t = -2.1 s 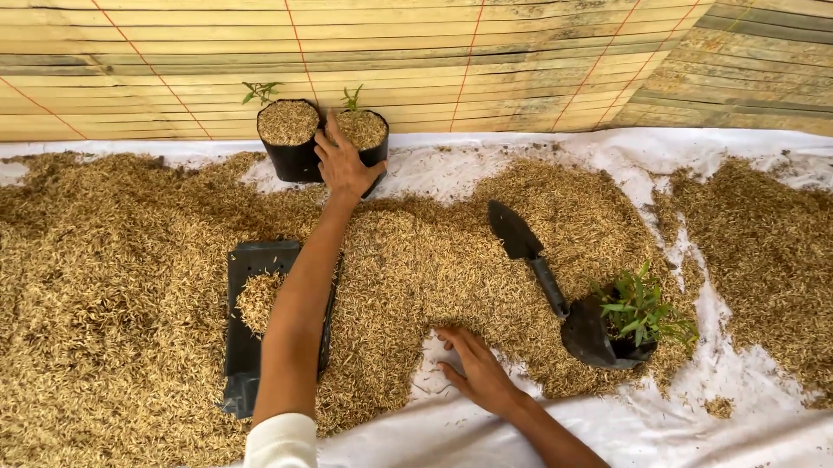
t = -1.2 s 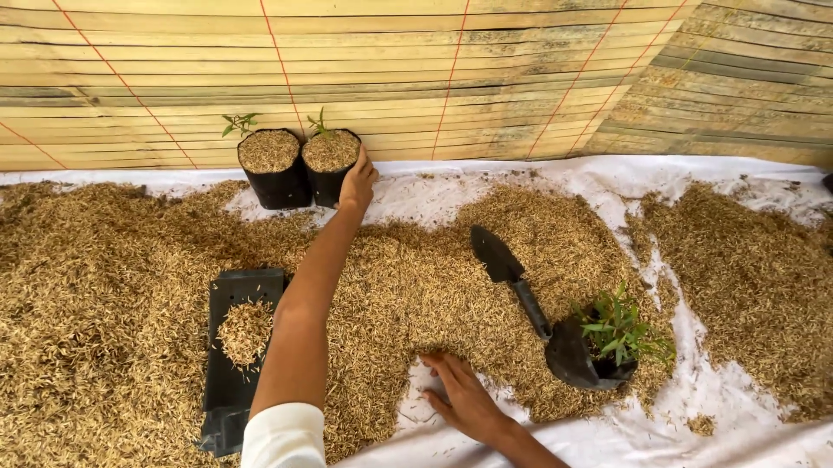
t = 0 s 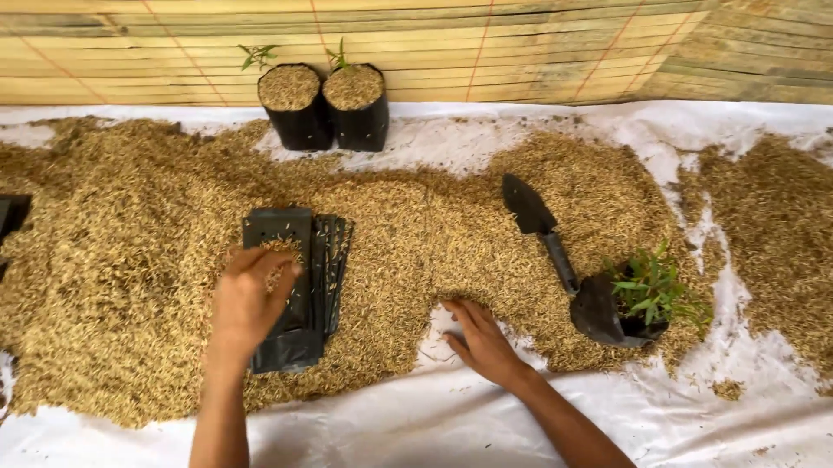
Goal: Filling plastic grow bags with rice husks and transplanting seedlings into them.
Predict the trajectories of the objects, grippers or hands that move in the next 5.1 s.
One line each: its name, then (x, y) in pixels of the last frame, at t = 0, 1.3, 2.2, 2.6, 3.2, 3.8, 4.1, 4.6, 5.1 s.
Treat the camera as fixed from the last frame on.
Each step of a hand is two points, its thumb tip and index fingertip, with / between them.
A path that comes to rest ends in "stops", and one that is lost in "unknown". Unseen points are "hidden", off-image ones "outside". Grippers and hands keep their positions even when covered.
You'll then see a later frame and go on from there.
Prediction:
stack of flat black bags topped with husks: (289, 283) (270, 278) (288, 283) (292, 288) (280, 282) (274, 286) (283, 288) stops
black plastic grow bag: hidden hidden (310, 280) (423, 290) (472, 258) (475, 269) (477, 272) (470, 278) (490, 304)
left hand: (293, 267)/(294, 255) (300, 281)/(288, 284) (282, 270)/(288, 269) (417, 313)/(425, 306) (322, 298)/(322, 290) (284, 322)/(270, 300) (288, 319)/(290, 305) (302, 318)/(307, 307) (437, 296)/(442, 280)
right hand: (446, 335)/(441, 301) (445, 332)/(437, 302) (444, 333)/(434, 304) (407, 354)/(435, 293) (480, 276)/(476, 281) (502, 291)/(509, 302) (504, 288)/(506, 302) (498, 293)/(494, 272) (500, 280)/(497, 282)

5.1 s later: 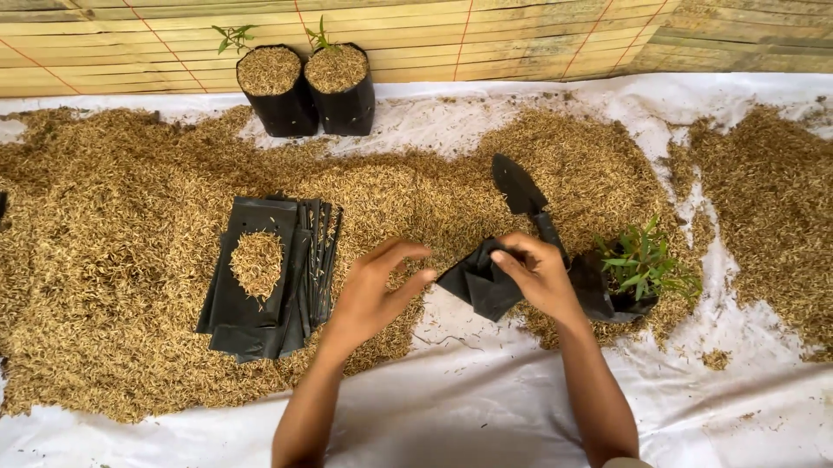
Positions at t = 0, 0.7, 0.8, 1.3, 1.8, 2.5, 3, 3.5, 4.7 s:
black plastic grow bag: (484, 279) (488, 275) (487, 289) (493, 311) (494, 318) (486, 308) (492, 311) (490, 296) (469, 289)
black garden trowel: (532, 209) (532, 209) (532, 209) (532, 209) (532, 209) (532, 209) (544, 209) (574, 166) (554, 122)
left hand: (429, 274)/(433, 257) (467, 254)/(463, 253) (457, 256)/(452, 253) (481, 280)/(485, 274) (474, 288)/(480, 283) (470, 281)/(471, 278) (467, 269)/(469, 264) (462, 270)/(477, 267) (451, 257)/(459, 256)
right hand: (494, 255)/(490, 257) (515, 275)/(522, 246) (536, 285)/(532, 260) (522, 315)/(491, 304) (490, 326)/(480, 325) (506, 324)/(483, 304) (546, 245)/(550, 228) (610, 178)/(595, 155) (571, 121)/(554, 118)

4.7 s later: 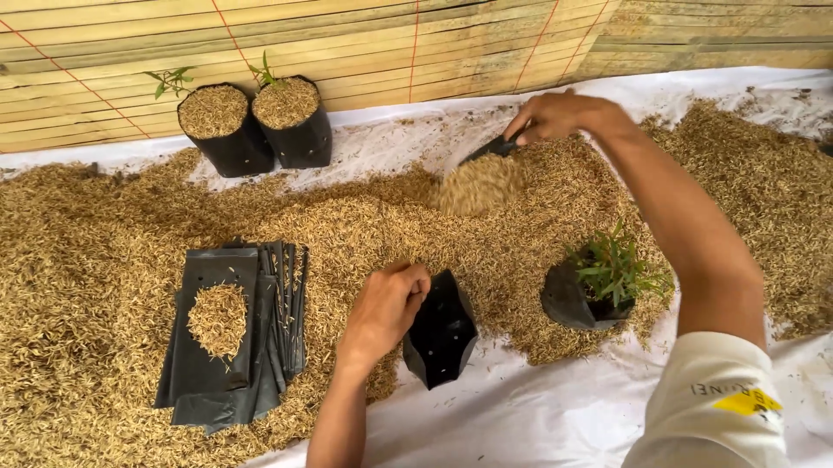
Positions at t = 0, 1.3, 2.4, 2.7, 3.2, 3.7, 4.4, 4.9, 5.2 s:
black plastic grow bag: (440, 330) (435, 307) (446, 325) (450, 336) (456, 343) (454, 341) (470, 341) (461, 335) (460, 335)
black garden trowel: (505, 146) (504, 155) (488, 257) (529, 135) (421, 169) (470, 157) (524, 263) (496, 268) (505, 139)
left hand: (417, 298)/(425, 296) (412, 294)/(425, 278) (409, 306)/(421, 285) (402, 300)/(415, 295) (423, 311)/(422, 298) (414, 332)/(436, 318) (425, 325)/(439, 319) (419, 321)/(433, 316) (433, 321)/(433, 308)
right hand: (521, 144)/(505, 142) (504, 147)/(516, 149) (500, 248)/(505, 238) (530, 122)/(540, 127) (422, 170)/(423, 170) (481, 150)/(480, 149) (543, 244)/(531, 248) (512, 258)/(505, 253) (515, 128)/(514, 129)

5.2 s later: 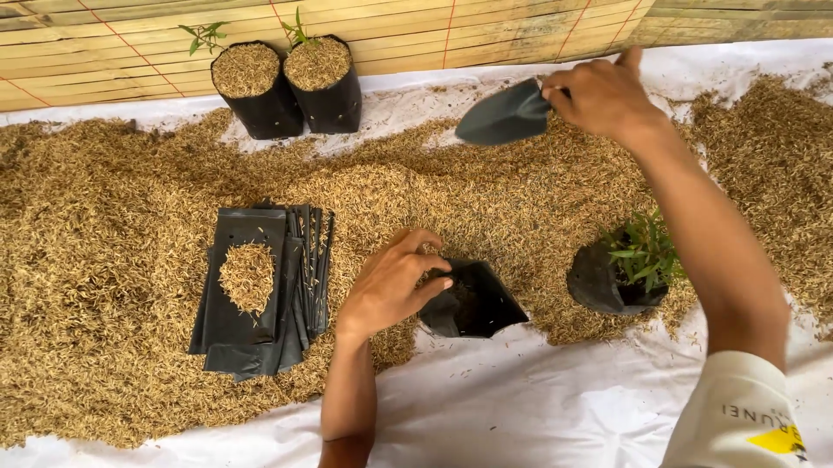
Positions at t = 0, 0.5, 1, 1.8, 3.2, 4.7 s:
black plastic grow bag: (471, 300) (467, 297) (464, 301) (471, 301) (460, 300) (423, 307)
black garden trowel: (536, 103) (442, 129) (420, 130) (559, 224) (530, 284) (548, 347)
left hand: (444, 284)/(445, 271) (441, 284)/(448, 258) (441, 284)/(442, 262) (445, 289)/(422, 303) (433, 288)/(445, 264) (378, 272)/(391, 266)
right hand: (547, 89)/(547, 91) (453, 136)/(447, 129) (433, 123)/(434, 124) (581, 216)/(572, 213) (519, 282)/(530, 303) (560, 364)/(569, 347)

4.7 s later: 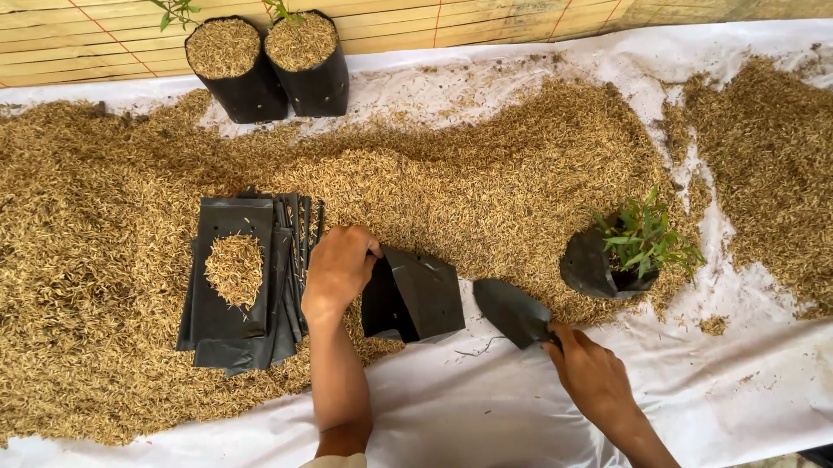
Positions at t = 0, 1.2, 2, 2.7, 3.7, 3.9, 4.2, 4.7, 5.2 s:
black plastic grow bag: (411, 296) (405, 285) (405, 285) (450, 282) (406, 246) stops
black garden trowel: (536, 330) (542, 317) (543, 218) (560, 337) (485, 255) (519, 226) (517, 294) (495, 254) (500, 313)
left hand: (364, 261)/(377, 255) (352, 254)/(364, 249) (356, 251)/(366, 254) (425, 266)/(437, 256) (391, 249)/(395, 241) (387, 251)/(389, 243) stops
right hand: (549, 346)/(556, 329) (559, 336)/(556, 324) (556, 244)/(549, 232) (584, 355)/(565, 330) (494, 271)/(488, 256) (536, 250)/(531, 238) (543, 312)/(527, 298) (509, 274)/(507, 260) (527, 324)/(511, 312)

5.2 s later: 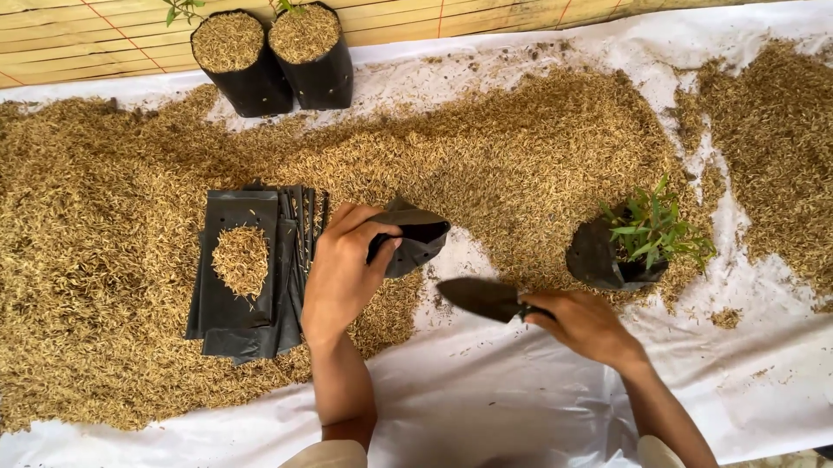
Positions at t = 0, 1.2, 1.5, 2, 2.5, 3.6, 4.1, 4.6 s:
black plastic grow bag: (411, 238) (485, 249) (483, 243) (469, 250) (480, 260) stops
black garden trowel: (509, 304) (553, 148) (596, 148) (579, 215) (536, 239) (526, 261) (538, 256) (536, 246)
left hand: (396, 242)/(398, 233) (471, 254)/(479, 241) (463, 283)/(471, 279) (439, 289)/(453, 243) (455, 286)/(452, 242) (432, 258)/(447, 233) (451, 243)/(453, 240) (449, 249)/(458, 245)
right hand: (535, 315)/(520, 303) (550, 180)/(550, 143) (558, 183)/(565, 160) (563, 206)/(549, 205) (529, 240)/(549, 261) (520, 268)/(512, 261) (537, 260)/(532, 255) (529, 249)/(528, 240)

